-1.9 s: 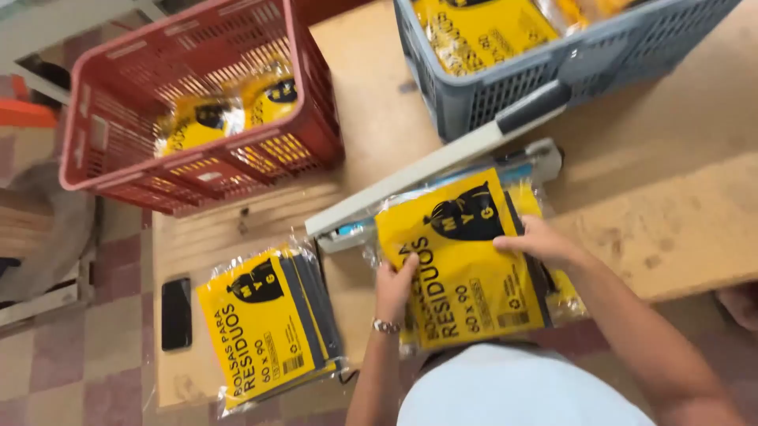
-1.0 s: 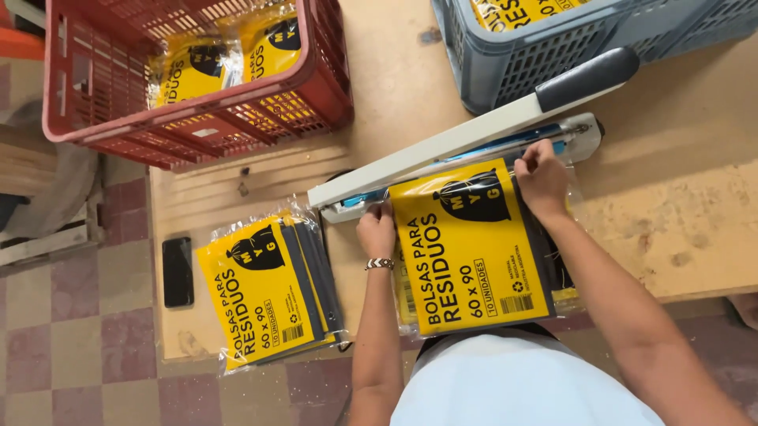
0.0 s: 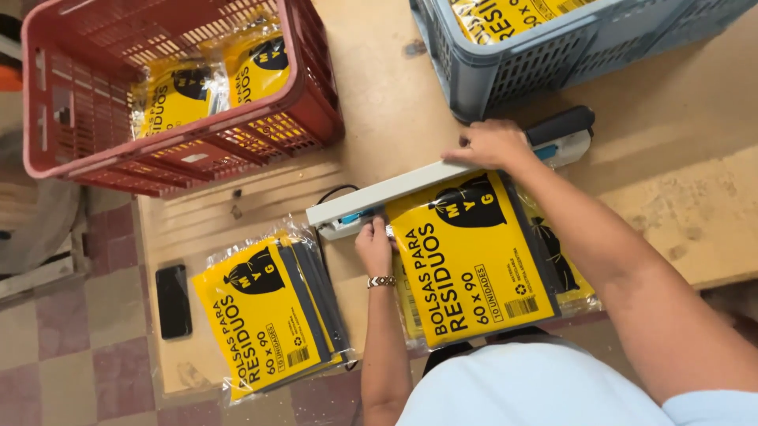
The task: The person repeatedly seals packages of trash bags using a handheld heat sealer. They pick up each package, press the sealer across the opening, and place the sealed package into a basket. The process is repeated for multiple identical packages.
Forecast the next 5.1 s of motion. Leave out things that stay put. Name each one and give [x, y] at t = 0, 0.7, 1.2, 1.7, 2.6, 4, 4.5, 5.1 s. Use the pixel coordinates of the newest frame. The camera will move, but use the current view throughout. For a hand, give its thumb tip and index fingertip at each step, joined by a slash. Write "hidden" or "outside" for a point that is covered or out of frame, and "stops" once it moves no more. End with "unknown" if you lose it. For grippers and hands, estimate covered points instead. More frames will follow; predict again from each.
white heat sealer: [450, 174] [433, 179] [538, 144] [476, 166] [454, 159] stops
yellow trash bag package: [471, 258] [472, 249] [471, 241] [470, 232] [418, 314] hidden hidden hidden
yellow trash bag package: hidden outside outside outside hidden outside outside [503, 313]
left hand: [380, 219]/[388, 232] [411, 226]/[407, 229] unknown
right hand: [438, 153]/[464, 150] [444, 152]/[468, 141] [470, 126]/[476, 139] [455, 139]/[470, 133] [355, 346]/[397, 316] outside outside [541, 284]/[609, 206]

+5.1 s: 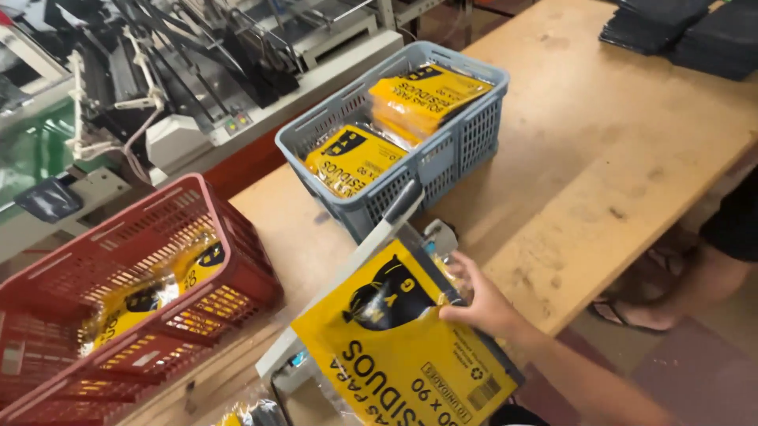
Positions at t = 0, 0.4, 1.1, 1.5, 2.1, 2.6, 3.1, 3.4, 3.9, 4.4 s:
white heat sealer: [367, 254] [367, 254] [367, 254] [367, 254] [376, 284] [377, 283] [376, 285] [375, 282] [358, 269] [362, 277]
yellow trash bag package: [403, 343] [399, 366] [408, 341] [401, 329] [401, 332] [388, 323] [384, 325] [388, 333] [386, 345] outside
left hand: [380, 349]/[422, 314] [328, 355]/[363, 350] [336, 346]/[348, 360] [329, 343]/[347, 357] [332, 354]/[349, 361] [361, 349]/[360, 363] [354, 354]/[361, 364] [369, 343]/[365, 361] [358, 347]/[360, 358] outside
right hand: [437, 323]/[454, 255] [419, 339]/[425, 322] [412, 266]/[414, 264] [345, 251]/[358, 240] [358, 265]/[385, 263] [361, 271]/[387, 265] [362, 270]/[387, 264] [360, 267]/[382, 262] [335, 273]/[338, 262] outside/[329, 397]

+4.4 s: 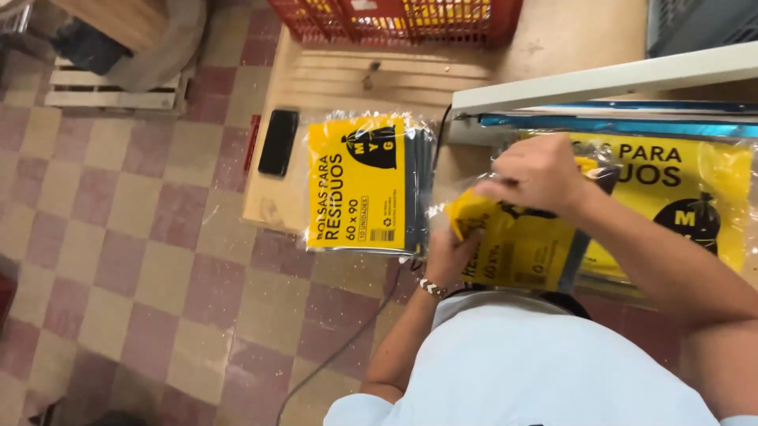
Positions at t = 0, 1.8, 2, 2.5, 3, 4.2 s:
yellow trash bag package: [527, 231] [346, 189] stops
yellow trash bag package: hidden outside outside [600, 196] [600, 228] [601, 203]
left hand: [480, 233]/[471, 233] [573, 197]/[575, 184] [662, 200]/[714, 179] [503, 142]/[574, 133] [531, 167]/[535, 169] [525, 130]/[523, 148]
right hand: [473, 188]/[521, 183] outside unknown

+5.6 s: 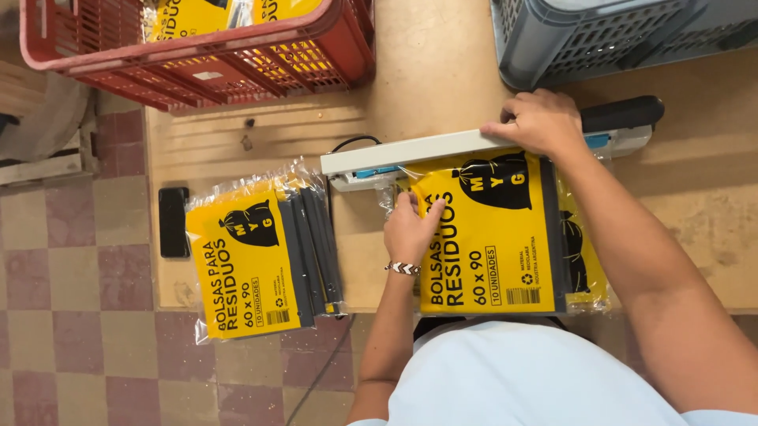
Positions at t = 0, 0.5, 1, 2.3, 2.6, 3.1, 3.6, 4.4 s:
white heat sealer: [486, 144] [481, 137] [447, 149] stops
yellow trash bag package: [486, 232] [487, 236] [471, 250] [255, 265] [266, 265] [252, 301] [200, 291] outside
stack of yellow trash bag packages: [264, 258] [264, 258] [264, 258] [270, 260] [277, 261] [260, 296] [210, 287] outside
left hand: [444, 201]/[419, 203] [438, 195]/[421, 203] [410, 236]/[413, 242] [225, 268]/[214, 275] [242, 265]/[243, 272] [248, 306]/[247, 309] [199, 313]/[207, 319] outside
right hand: [481, 123]/[505, 126] [487, 113]/[499, 111] [436, 180]/[427, 145] [295, 275]/[327, 245] [275, 290]/[312, 252] [251, 309]/[285, 260] [207, 303]/[212, 284] outside

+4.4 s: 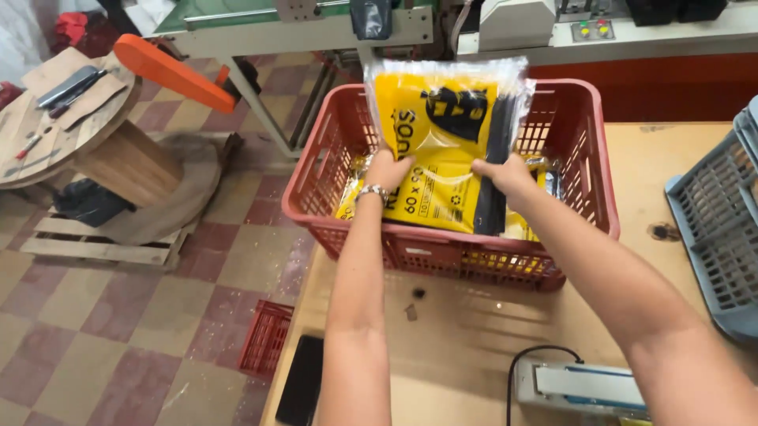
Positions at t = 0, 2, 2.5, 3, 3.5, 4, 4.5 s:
yellow trash bag package: [438, 144] [417, 181] stops
stack of yellow trash bag packages: [448, 147] [442, 187] stops
right hand: [470, 165]/[486, 161] outside outside unknown

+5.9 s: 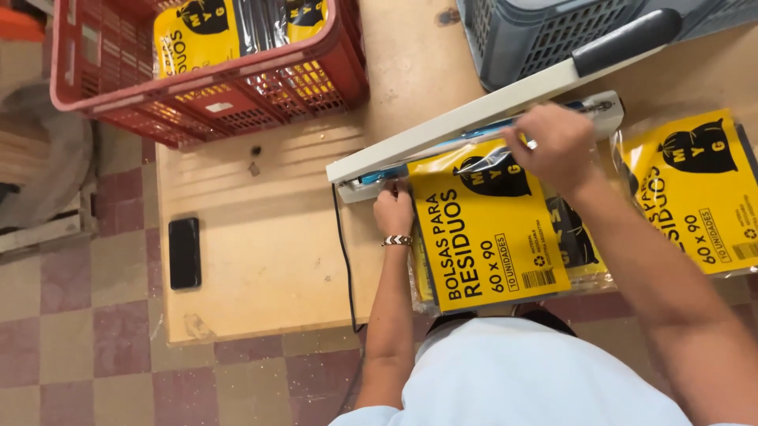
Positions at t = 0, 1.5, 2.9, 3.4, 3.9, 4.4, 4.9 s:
white heat sealer: [480, 124] [486, 135] [488, 131] [490, 142] [495, 129] [486, 132] [486, 132]
yellow trash bag package: [488, 225] [489, 226] [484, 226] [488, 231] [498, 222] [461, 256] [394, 287]
left hand: [401, 182]/[404, 187] [434, 213]/[425, 223] [427, 210]/[421, 224] [445, 210]/[425, 218] [442, 209]/[436, 219] [405, 241]/[393, 263] [342, 277]/[341, 273]
right hand: [509, 116]/[520, 127] [458, 122]/[486, 125] [461, 121]/[489, 126] [460, 126]/[487, 128] [470, 99]/[488, 104] [421, 182]/[434, 168] [363, 256]/[390, 234]

